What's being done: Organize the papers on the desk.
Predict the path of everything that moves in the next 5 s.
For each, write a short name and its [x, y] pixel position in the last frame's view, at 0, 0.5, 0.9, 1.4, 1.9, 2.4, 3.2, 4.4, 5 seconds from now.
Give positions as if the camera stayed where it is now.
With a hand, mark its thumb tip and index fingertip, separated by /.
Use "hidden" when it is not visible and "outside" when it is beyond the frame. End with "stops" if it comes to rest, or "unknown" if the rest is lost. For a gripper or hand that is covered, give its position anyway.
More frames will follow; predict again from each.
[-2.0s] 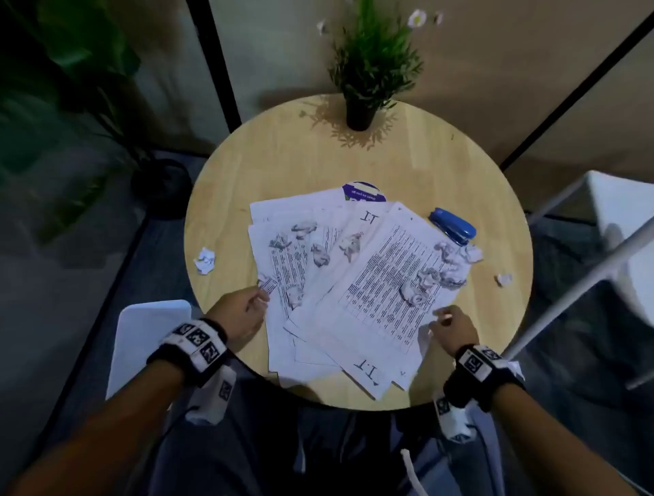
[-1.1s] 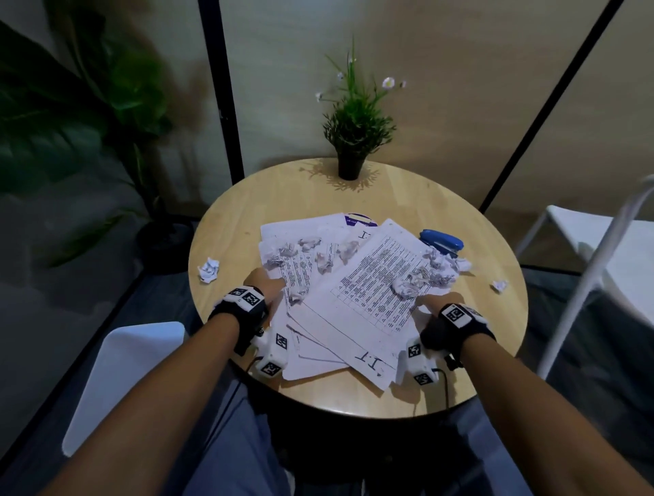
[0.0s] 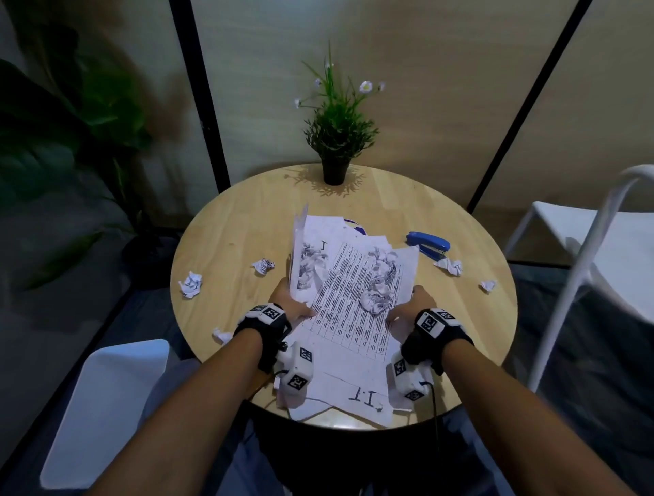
stack of printed papers: [345, 312] [358, 312] [382, 274] [413, 237] [441, 248] [447, 221] [421, 202] [379, 236] [362, 265]
left hand: [318, 315]/[304, 287] [316, 311]/[305, 319] [316, 307]/[301, 297] [321, 317]/[306, 304] [322, 285]/[315, 292] [283, 228]/[278, 229] [303, 160]/[320, 180] [330, 216]/[320, 191] [328, 235]/[323, 205]
right hand: [388, 318]/[405, 306] [404, 299]/[409, 283] [436, 259]/[437, 240] [478, 228]/[480, 207] [493, 245]/[503, 228] [510, 222]/[517, 208] [481, 235]/[496, 231] [433, 234]/[425, 204] [412, 250]/[430, 218]

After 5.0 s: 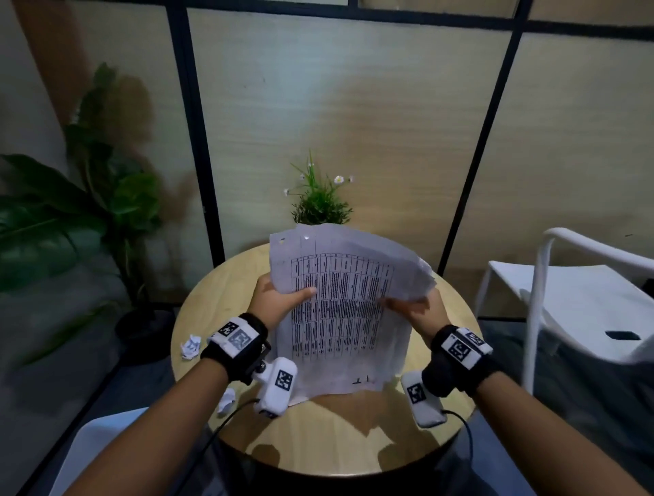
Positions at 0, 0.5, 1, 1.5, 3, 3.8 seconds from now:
stack of printed papers: [342, 312] [347, 318] [351, 321] [347, 316] [344, 298] [344, 313]
left hand: [315, 290]/[310, 268] [326, 300]/[311, 279] [320, 297]/[310, 274] [309, 292]/[296, 276] [295, 299]/[287, 284] [310, 295]/[301, 283]
right hand: [380, 299]/[391, 274] [386, 304]/[399, 275] [386, 301]/[406, 277] [387, 303]/[392, 291] [380, 297]/[390, 285] [391, 298]/[396, 286]

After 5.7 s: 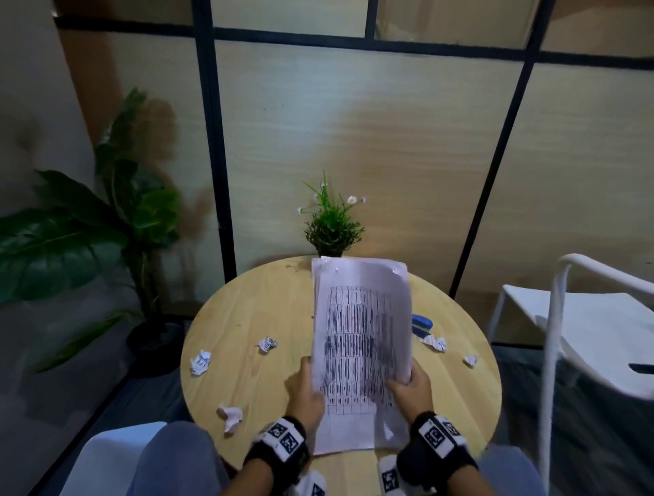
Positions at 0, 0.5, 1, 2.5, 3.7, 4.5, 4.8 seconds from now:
stack of printed papers: [361, 353] [364, 358] [367, 364] [362, 345] [392, 392] [375, 340] [388, 402]

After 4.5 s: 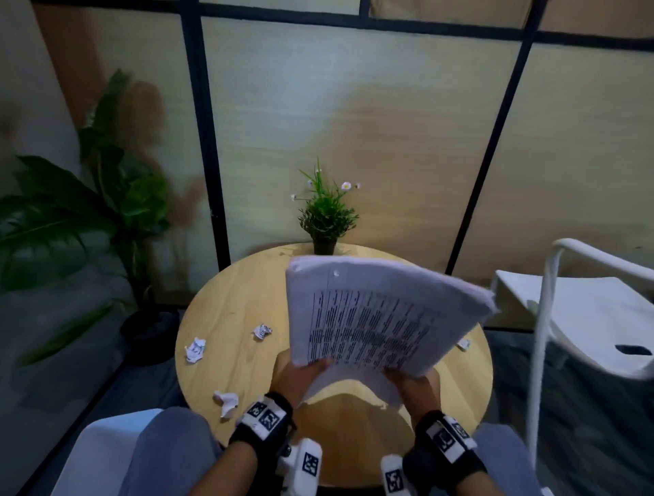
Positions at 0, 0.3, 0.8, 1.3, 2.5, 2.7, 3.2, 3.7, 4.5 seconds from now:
stack of printed papers: [370, 325] [382, 386] [361, 318] [358, 321] [360, 309] [355, 331] [365, 333] [344, 340] [354, 329]
left hand: [328, 361]/[328, 354] [315, 335]/[319, 337] [327, 335]/[324, 342] [327, 293]/[320, 288] [335, 293]/[324, 282] [334, 321]/[325, 304] [310, 291]/[311, 296] [329, 299]/[324, 291] [333, 324]/[322, 303]
right hand: [386, 369]/[393, 362] [413, 358]/[414, 359] [383, 347]/[385, 337] [389, 295]/[403, 295] [394, 305]/[400, 293] [384, 333]/[395, 311] [301, 297]/[296, 239] [374, 304]/[371, 289] [391, 326]/[397, 310]

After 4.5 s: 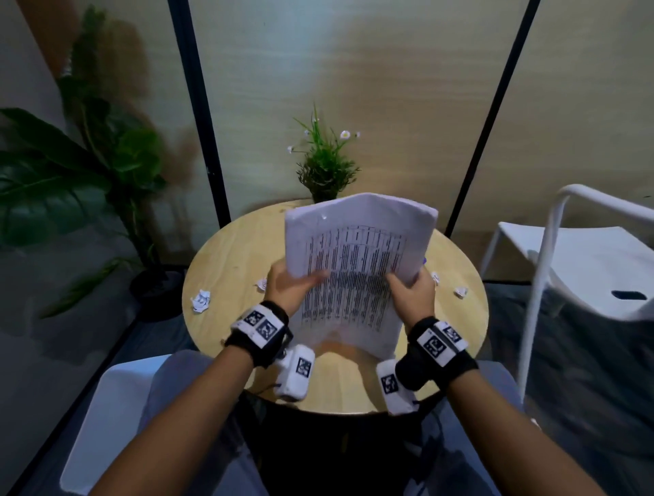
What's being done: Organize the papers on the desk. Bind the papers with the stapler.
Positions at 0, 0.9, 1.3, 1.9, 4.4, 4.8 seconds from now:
stack of printed papers: [353, 274] [348, 271] [337, 264] [332, 234] [378, 245] [366, 257]
blue stapler: hidden hidden [414, 256] [401, 256] [311, 192] [391, 195]
left hand: [331, 269]/[320, 249] [324, 263]/[316, 255] [304, 204]/[302, 207] [304, 182]/[303, 189] [313, 229]/[315, 211] unknown
right hand: [389, 271]/[395, 255] [375, 287]/[385, 276] [368, 299]/[374, 271] [404, 265]/[411, 253] [288, 186]/[304, 195] unknown

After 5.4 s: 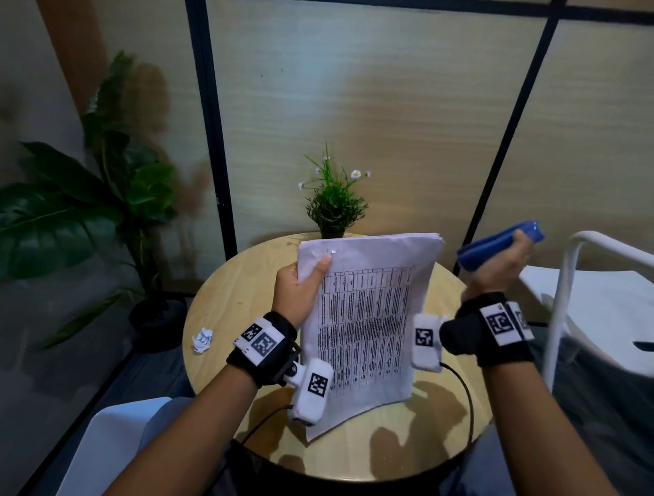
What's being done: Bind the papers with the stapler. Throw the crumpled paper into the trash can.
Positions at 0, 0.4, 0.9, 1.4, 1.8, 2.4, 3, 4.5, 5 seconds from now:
stack of printed papers: [363, 327] [358, 321] [361, 313] [354, 250] [411, 239] [399, 247] [382, 252] stops
blue stapler: [499, 245] [435, 353] [443, 390] stops
left hand: [328, 258]/[331, 272] [321, 248]/[324, 271] [321, 235]/[327, 246] [301, 152]/[308, 164] [363, 253]/[363, 247] [366, 269]/[367, 268] [348, 281]/[345, 276] [338, 340]/[337, 327] [337, 342]/[338, 334]
right hand: [518, 224]/[509, 227] [424, 352]/[443, 358] [448, 223]/[433, 232] [397, 330]/[398, 330] [443, 314]/[439, 311] [427, 278]/[430, 281] [412, 283]/[411, 286] [496, 324]/[490, 328] [465, 334]/[484, 334]

